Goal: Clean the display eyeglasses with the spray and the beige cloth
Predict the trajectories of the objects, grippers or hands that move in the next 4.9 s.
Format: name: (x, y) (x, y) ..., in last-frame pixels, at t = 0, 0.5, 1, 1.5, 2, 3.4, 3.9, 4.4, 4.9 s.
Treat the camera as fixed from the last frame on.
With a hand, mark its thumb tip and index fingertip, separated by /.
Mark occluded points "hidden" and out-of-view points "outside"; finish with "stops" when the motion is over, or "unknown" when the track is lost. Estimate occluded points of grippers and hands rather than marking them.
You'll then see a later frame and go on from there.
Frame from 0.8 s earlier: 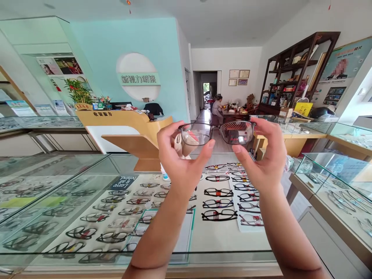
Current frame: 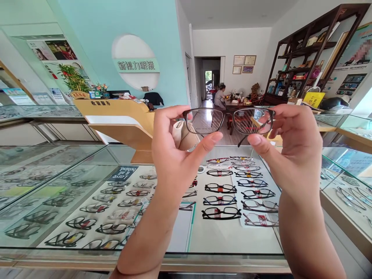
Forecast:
dark-framed eyeglasses with red lens sticker: (229, 121) (229, 116) (231, 114) (229, 115) (227, 117) (225, 119) (226, 116) (222, 115) (219, 116)
beige cleaning cloth: (183, 135) (187, 135) (189, 135) (190, 136) (192, 140) (193, 140) (190, 138) (192, 133) (191, 133)
left hand: (223, 135)/(192, 110) (218, 131)/(198, 106) (216, 125)/(200, 110) (219, 128)/(195, 110) (220, 130)/(194, 106) (222, 132)/(195, 102) (219, 130)/(193, 101) (216, 126)/(194, 103) (214, 124)/(192, 103)
right hand: (247, 138)/(265, 110) (250, 130)/(262, 107) (252, 129)/(263, 108) (251, 129)/(259, 110) (249, 130)/(247, 113) (245, 133)/(245, 127) (246, 131)/(249, 120) (243, 134)/(260, 103) (238, 136)/(257, 104)

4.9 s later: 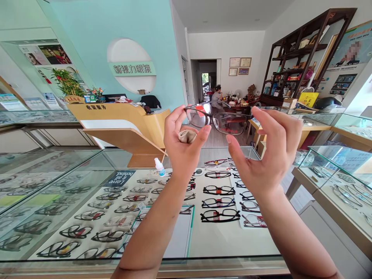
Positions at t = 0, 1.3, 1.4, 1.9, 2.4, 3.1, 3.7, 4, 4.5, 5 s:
dark-framed eyeglasses with red lens sticker: (214, 119) (220, 125) (221, 125) (220, 125) (220, 124) (221, 128) (227, 128) (224, 131) (228, 136) (217, 178)
beige cleaning cloth: (187, 136) (192, 143) (192, 143) (192, 143) (192, 143) (191, 152) (214, 173) (213, 175) (187, 134) (161, 130)
left hand: (209, 127)/(186, 106) (219, 135)/(182, 113) (220, 135)/(183, 114) (220, 136)/(183, 113) (222, 136)/(184, 112) (225, 140)/(175, 114) (222, 131)/(221, 139) (223, 135)/(223, 143) (202, 121)/(194, 125) (179, 116)/(171, 127)
right hand: (233, 138)/(249, 107) (263, 117)/(252, 118) (263, 117)/(252, 118) (262, 117)/(252, 120) (262, 116)/(253, 118) (259, 117)/(249, 118) (223, 143)/(223, 126) (223, 146)/(225, 132) (228, 147)/(236, 141) (221, 183)/(220, 176)

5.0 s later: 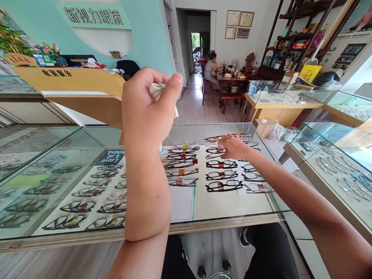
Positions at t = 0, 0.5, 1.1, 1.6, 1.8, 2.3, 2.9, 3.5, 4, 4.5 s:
black round-rimmed eyeglasses: (216, 150) (216, 150) (219, 150) (227, 128) (232, 131) (222, 141) (220, 143) (221, 143) (224, 145) (229, 139)
beige cleaning cloth: (159, 93) (156, 92) (164, 96) (194, 111) (205, 126) (206, 155) (205, 147) (207, 145) (195, 139) (194, 139)
left hand: (183, 72)/(171, 91) (176, 75)/(172, 91) (188, 82)/(182, 94) (218, 104)/(207, 112) (221, 120)/(215, 129) (218, 138)/(217, 145) (220, 145)/(217, 142) (222, 144)/(218, 143) (202, 134)/(203, 133) (201, 134)/(199, 131)
right hand: (222, 158)/(221, 151) (221, 161)/(220, 154) (220, 151)/(219, 148) (227, 132)/(227, 133) (234, 134)/(232, 131) (232, 144)/(222, 143) (229, 147)/(219, 147) (228, 144)/(226, 145) (229, 144)/(229, 146) (237, 137)/(237, 141)

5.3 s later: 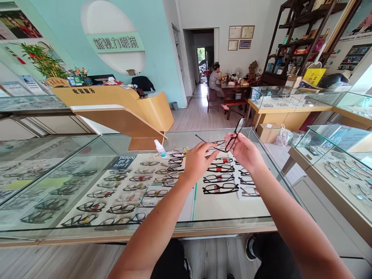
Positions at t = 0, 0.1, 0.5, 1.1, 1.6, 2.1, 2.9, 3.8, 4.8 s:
black round-rimmed eyeglasses: (235, 134) (236, 134) (244, 130) (227, 144) (230, 139) (236, 137) (234, 138) (232, 143) (234, 142)
beige cleaning cloth: (206, 153) (207, 153) (206, 160) (211, 159) (221, 156) (221, 157) (218, 158) (218, 162) (216, 163)
left hand: (218, 152)/(216, 148) (219, 151)/(215, 144) (210, 144)/(205, 140) (212, 142)/(206, 145) (217, 145)/(212, 148) (214, 144)/(216, 150) (219, 147)/(213, 143) (221, 151)/(216, 151) (219, 150)/(212, 152)
right hand: (238, 134)/(236, 137) (240, 133)/(238, 135) (247, 129)/(244, 132) (232, 144)/(229, 147) (235, 139)/(233, 143) (241, 135)/(236, 138) (238, 137)/(236, 142) (236, 142)/(233, 146) (239, 142)/(232, 144)

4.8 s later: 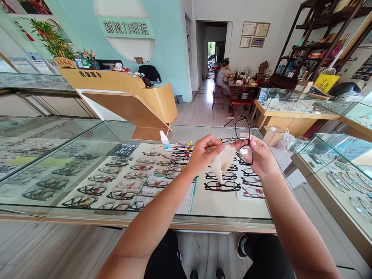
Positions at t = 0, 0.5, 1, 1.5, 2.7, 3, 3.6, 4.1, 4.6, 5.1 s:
black round-rimmed eyeglasses: (244, 140) (244, 145) (235, 150) (238, 146) (246, 140) (246, 136) (245, 137) (243, 138) stops
beige cleaning cloth: (223, 160) (223, 164) (222, 167) (223, 164) (224, 151) (225, 152) (225, 154) (217, 152) (159, 152) (146, 144)
left hand: (226, 147)/(219, 149) (228, 147)/(219, 151) (229, 149)/(221, 152) (229, 151)/(218, 154) (215, 138)/(214, 135) (215, 138)/(213, 141) (218, 138)/(218, 143) (220, 139)/(217, 143) (154, 140)/(154, 137) (146, 143)/(145, 138)
right hand: (249, 141)/(241, 143) (250, 145)/(243, 147) (240, 149)/(237, 152) (243, 144)/(240, 148) (252, 138)/(246, 143) (252, 136)/(248, 141) (248, 131)/(248, 137) (247, 132)/(249, 138) (246, 133)/(248, 138) (244, 134)/(246, 139)

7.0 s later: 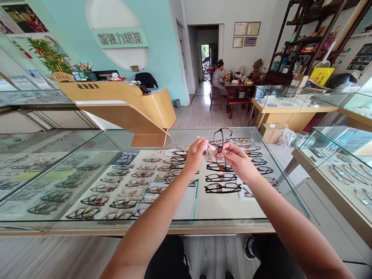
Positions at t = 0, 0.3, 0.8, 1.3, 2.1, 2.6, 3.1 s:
black round-rimmed eyeglasses: (220, 147) (216, 149) (226, 144) (228, 144) (227, 145) (227, 145) (231, 141)
beige cleaning cloth: (208, 153) (204, 147) (208, 150) (199, 144) (144, 145) (143, 148) (175, 142)
small white spray bottle with blue label: (206, 145) (199, 144) (206, 144) (187, 137) (153, 142) (157, 151) hidden
left hand: (205, 139)/(208, 150) (209, 142)/(206, 150) (218, 149)/(213, 154) (196, 136)/(194, 138) (167, 142)/(161, 143) (166, 133)/(162, 145) (170, 130)/(170, 125)
right hand: (222, 150)/(223, 152) (218, 155)/(218, 156) (229, 143)/(231, 145) (231, 142)/(232, 145) (230, 143)/(232, 146) (230, 144)/(232, 146) (235, 141)/(236, 142)

